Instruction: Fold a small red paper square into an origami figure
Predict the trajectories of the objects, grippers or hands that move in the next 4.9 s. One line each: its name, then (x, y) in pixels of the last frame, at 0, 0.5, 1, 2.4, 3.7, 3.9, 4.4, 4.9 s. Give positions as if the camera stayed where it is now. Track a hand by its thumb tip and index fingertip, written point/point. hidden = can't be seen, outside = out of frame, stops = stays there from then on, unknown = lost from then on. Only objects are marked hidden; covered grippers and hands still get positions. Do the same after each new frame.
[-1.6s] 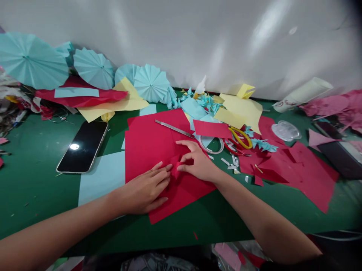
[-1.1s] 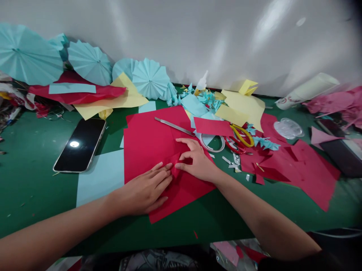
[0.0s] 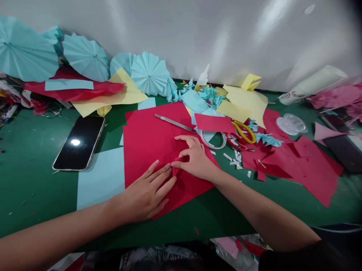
left hand: (167, 195)/(177, 179) (164, 197)/(172, 189) (161, 199)/(176, 186) (168, 200)/(174, 188) (168, 200)/(174, 189) (168, 198)/(173, 187) (168, 199)/(174, 188) (166, 198)/(171, 190)
right hand: (170, 163)/(179, 165) (171, 164)/(180, 166) (171, 163)/(180, 165) (177, 165)/(184, 161) (177, 149)/(181, 145) (176, 162)/(176, 147) (174, 164)/(180, 142) (179, 164)/(172, 161)

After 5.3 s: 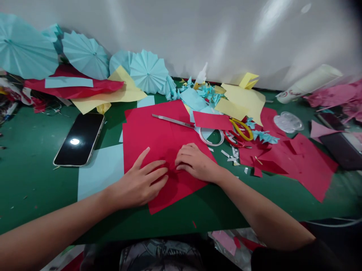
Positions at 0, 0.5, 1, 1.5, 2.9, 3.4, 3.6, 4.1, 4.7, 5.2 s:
small folded red paper: (171, 163) (170, 166) (172, 164) (173, 164) (177, 163) (177, 164) (177, 163) (177, 163) (177, 164) (180, 164)
right hand: (177, 164)/(176, 167) (177, 165)/(174, 171) (181, 165)/(177, 171) (185, 166)/(176, 173) (190, 168)/(186, 168) (175, 168)/(187, 168) (173, 165)/(185, 166) (182, 162)/(194, 161) (189, 164)/(194, 162) (181, 162)/(185, 158)

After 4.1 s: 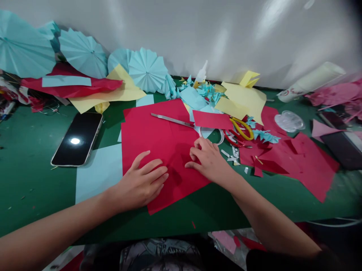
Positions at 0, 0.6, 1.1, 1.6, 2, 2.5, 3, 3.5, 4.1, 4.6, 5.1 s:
small folded red paper: (176, 163) (177, 164) (179, 164) (182, 163) (181, 155) (178, 152) (177, 152) (177, 153) (176, 153) (178, 153) (181, 150)
left hand: (163, 183)/(168, 178) (161, 183)/(163, 180) (163, 188)/(167, 184) (172, 201)/(176, 186) (185, 203)/(186, 177) (185, 198)/(183, 170) (186, 196)/(183, 170) (185, 195)/(183, 171) (184, 194)/(183, 172) (185, 194)/(184, 172) (176, 173)/(181, 163)
right hand: (182, 162)/(194, 160) (189, 164)/(194, 162) (180, 161)/(185, 158) (187, 148)/(185, 150) (183, 144)/(181, 146) (176, 146)/(180, 149) (175, 145)/(178, 146) (180, 146)/(183, 146) (179, 150)/(185, 150) (180, 144)/(184, 153) (183, 143)/(186, 151)

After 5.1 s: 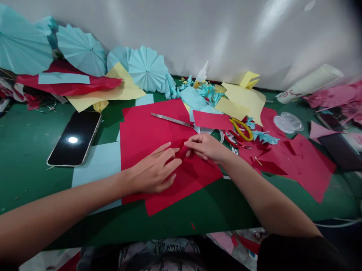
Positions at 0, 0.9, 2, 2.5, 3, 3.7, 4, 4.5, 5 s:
left hand: (176, 174)/(181, 164) (171, 168)/(184, 152) (172, 171)/(176, 167) (173, 169)/(176, 167) (173, 168)/(176, 168) (172, 166)/(178, 159) stops

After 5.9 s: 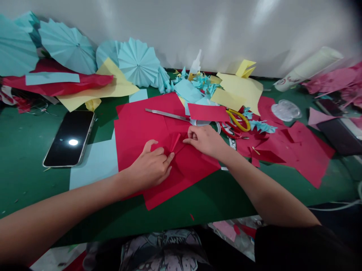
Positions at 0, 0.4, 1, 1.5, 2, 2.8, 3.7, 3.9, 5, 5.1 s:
left hand: (171, 165)/(173, 154) (171, 165)/(173, 154) (171, 165)/(170, 161) (171, 164)/(168, 165) (171, 162)/(169, 163) (170, 163)/(177, 154) (168, 161)/(178, 153) (168, 160)/(179, 152) (185, 140)/(176, 136) (185, 142)/(175, 138)
right hand: (182, 140)/(191, 140) (170, 142)/(182, 134) (174, 132)/(185, 133) (177, 147)/(183, 134) (181, 148)/(181, 139) (179, 140)/(180, 141) (184, 143)/(186, 140) stops

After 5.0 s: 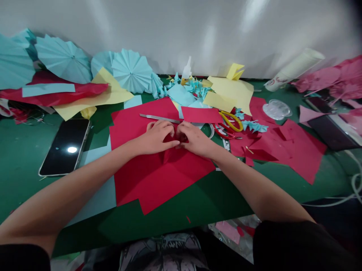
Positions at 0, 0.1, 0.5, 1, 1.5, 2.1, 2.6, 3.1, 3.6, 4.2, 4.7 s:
left hand: (179, 142)/(170, 140) (179, 145)/(169, 141) (168, 144)/(166, 138) (168, 145)/(168, 137) (169, 148)/(168, 151) (169, 153)/(165, 156) (168, 159)/(164, 158) (168, 161)/(167, 158) (167, 164)/(164, 162) (164, 166)/(166, 168) (162, 171)/(167, 166)
right hand: (179, 143)/(180, 139) (179, 143)/(179, 140) (176, 147)/(178, 141) (178, 149)/(180, 141) (178, 149)/(178, 145) (177, 153)/(178, 148) (179, 152)/(179, 150) (177, 152)/(178, 150) (179, 149)/(178, 149) (172, 151)/(172, 153) (166, 147)/(174, 148)

